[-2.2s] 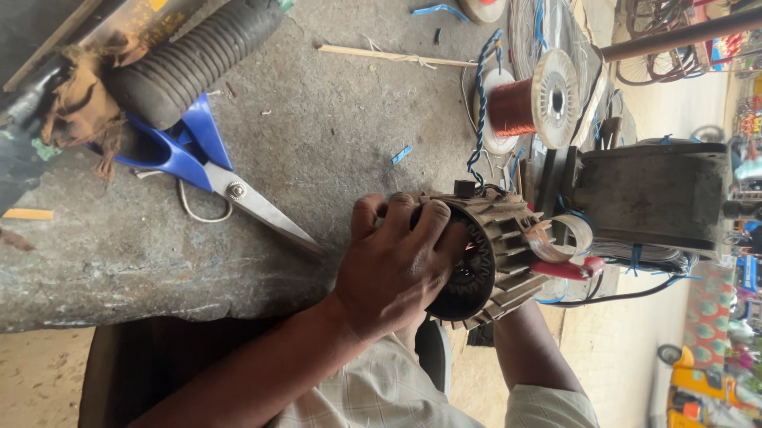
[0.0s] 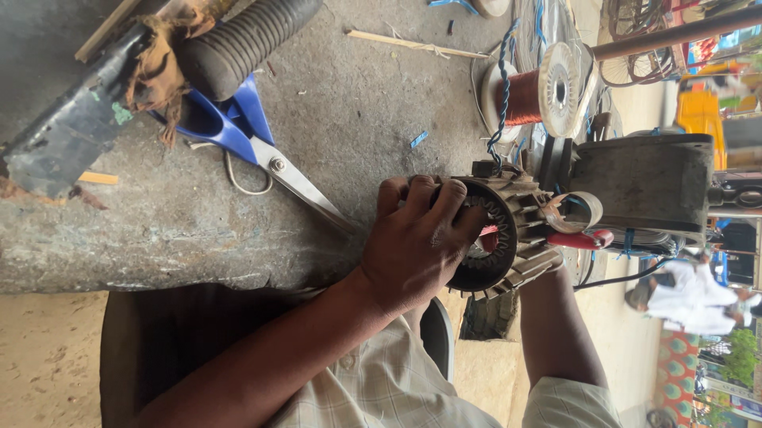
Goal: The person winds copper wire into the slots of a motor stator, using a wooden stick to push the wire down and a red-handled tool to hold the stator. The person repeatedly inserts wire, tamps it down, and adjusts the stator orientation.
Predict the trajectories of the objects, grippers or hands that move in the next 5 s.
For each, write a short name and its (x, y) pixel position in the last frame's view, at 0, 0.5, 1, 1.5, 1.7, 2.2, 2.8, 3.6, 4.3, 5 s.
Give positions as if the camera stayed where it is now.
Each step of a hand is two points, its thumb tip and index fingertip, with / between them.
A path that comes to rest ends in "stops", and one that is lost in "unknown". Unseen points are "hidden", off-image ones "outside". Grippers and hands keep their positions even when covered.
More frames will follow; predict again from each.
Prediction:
finned motor stator with red handle: (506, 235) (504, 235) (503, 232) (494, 230) (484, 227) (473, 225) (453, 225) (469, 223) (466, 222) (460, 208)
left hand: (467, 228)/(468, 213) (479, 227)/(478, 204) (478, 216)/(471, 194) (460, 215)/(466, 189) (451, 220)/(456, 170) (443, 216)/(454, 156) (433, 269)/(431, 255) (427, 208)/(447, 183) (436, 197)/(439, 160) (425, 189)/(440, 145)

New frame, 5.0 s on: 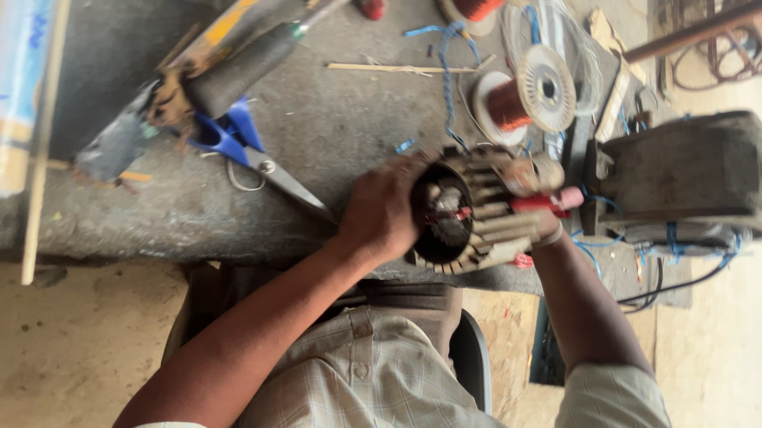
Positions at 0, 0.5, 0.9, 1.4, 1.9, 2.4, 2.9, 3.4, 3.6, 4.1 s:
finned motor stator with red handle: (474, 212) (443, 181) (433, 185) (468, 181) (444, 194) (407, 181) (467, 176) (471, 191) (471, 190) (478, 185)
left hand: (425, 191)/(431, 149) (398, 178)/(399, 143) (397, 175)/(386, 160) (421, 177)/(406, 139) (392, 202)/(393, 165) (370, 196)/(374, 171) (418, 179)/(414, 151) (426, 175)/(415, 144) (425, 174)/(414, 143) (427, 176)/(420, 142)
right hand: (503, 181)/(479, 159) (479, 161)/(481, 94) (591, 248)/(588, 252) (522, 261)/(522, 256) (524, 273)/(530, 264) (515, 261)/(531, 256) (533, 255)/(532, 248) (538, 253)/(532, 250) (540, 251)/(538, 247) (538, 219)/(537, 190)

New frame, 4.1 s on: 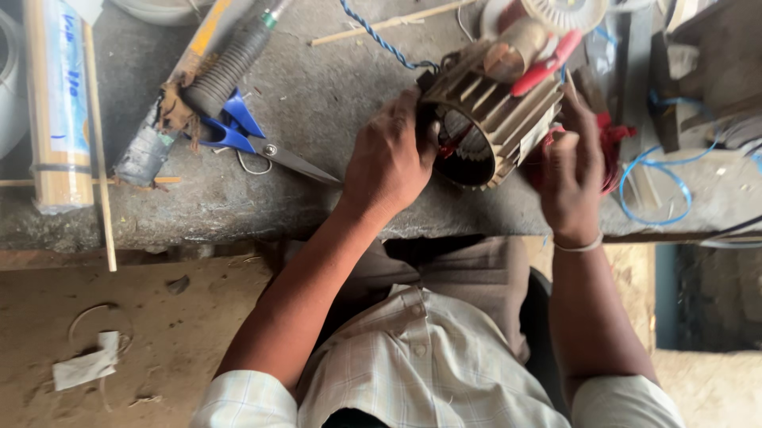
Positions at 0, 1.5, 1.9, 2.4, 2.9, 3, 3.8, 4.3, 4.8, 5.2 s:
finned motor stator with red handle: (491, 117) (522, 148) (529, 145) (531, 143) (516, 156) stops
left hand: (432, 122)/(416, 89) (443, 173)/(439, 136) (461, 174)/(455, 161) (446, 152)/(452, 131) (456, 162)/(448, 136) (451, 163)/(442, 136) (447, 156)/(442, 131) (443, 159)/(440, 129) (451, 171)/(441, 135) (462, 173)/(448, 139)
right hand: (568, 137)/(566, 105) (597, 150)/(590, 119) (603, 106)/(543, 98) (624, 104)/(572, 89) (564, 116)/(525, 103) (559, 119)/(522, 106) (541, 131)/(512, 113) (525, 138)/(501, 117) (518, 146)/(498, 121) (580, 145)/(551, 110)

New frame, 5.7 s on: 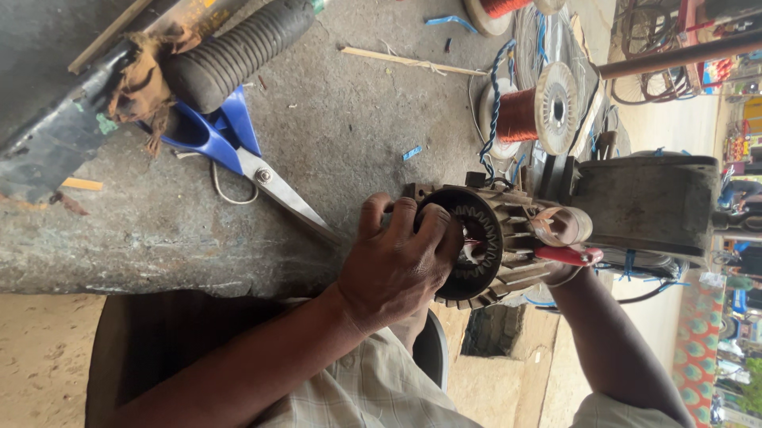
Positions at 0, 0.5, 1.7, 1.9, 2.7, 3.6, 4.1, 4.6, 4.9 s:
left hand: (447, 254)/(443, 221) (446, 252)/(442, 218) (447, 252)/(441, 225) (443, 254)/(439, 228) (432, 208)/(447, 197) (441, 222)/(440, 178) (444, 221)/(449, 161) (429, 212)/(462, 168) (449, 222)/(462, 215)
right hand: (493, 260)/(485, 212) (478, 268)/(480, 220) (502, 231)/(481, 202) (496, 229)/(476, 201) (519, 227)/(493, 194) (546, 235)/(518, 212) (510, 212)/(484, 191) (499, 217)/(476, 195) (498, 215)/(476, 191)

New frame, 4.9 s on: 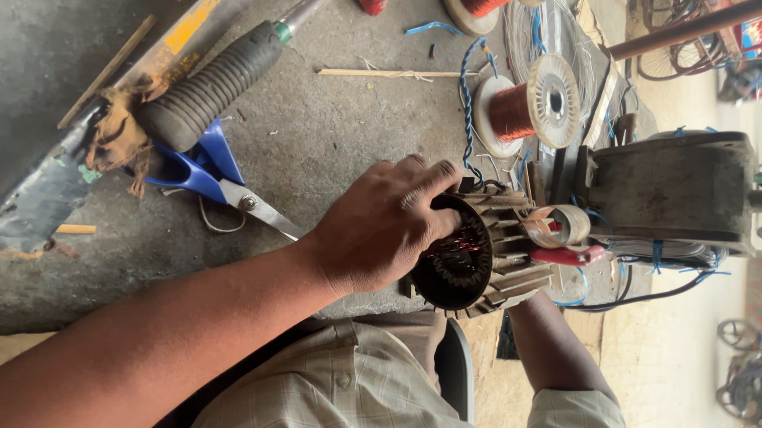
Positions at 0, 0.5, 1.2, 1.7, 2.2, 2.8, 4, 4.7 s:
left hand: (442, 227)/(455, 219) (423, 226)/(432, 224) (420, 230)/(425, 227) (434, 230)/(431, 201) (439, 226)/(452, 165) (441, 228)/(454, 169) (464, 228)/(467, 171) (470, 224)/(470, 163)
right hand: (504, 213)/(482, 191) (489, 207)/(469, 182) (489, 212)/(471, 183) (492, 211)/(475, 180) (499, 211)/(484, 177) (508, 223)/(498, 189) (544, 228)/(538, 183) (513, 218)/(512, 172)

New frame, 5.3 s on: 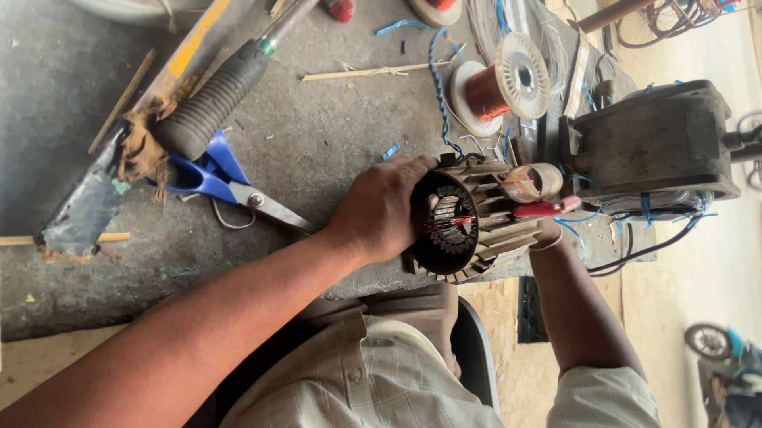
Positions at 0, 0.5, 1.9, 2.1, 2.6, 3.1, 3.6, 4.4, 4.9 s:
finned motor stator with red handle: (476, 220) (439, 227) (413, 229) (419, 228) (476, 221) (481, 218) stops
short wooden tamping stick: hidden hidden (502, 151) (518, 148) hidden hidden hidden hidden hidden
left hand: (430, 199)/(435, 162) (406, 215)/(419, 176) (380, 208)/(390, 167) (386, 207)/(396, 166) (424, 208)/(435, 171) (437, 205)/(444, 173) (442, 205)/(441, 176) (443, 206)/(438, 156) (446, 206)/(440, 156)
right hand: (521, 181)/(511, 140) (459, 234)/(465, 154) (500, 167)/(509, 150) (513, 158)/(514, 135) (522, 236)/(514, 216) (500, 218)/(491, 205) (505, 209)/(495, 197) (507, 206)/(497, 196) (494, 208)/(484, 199)

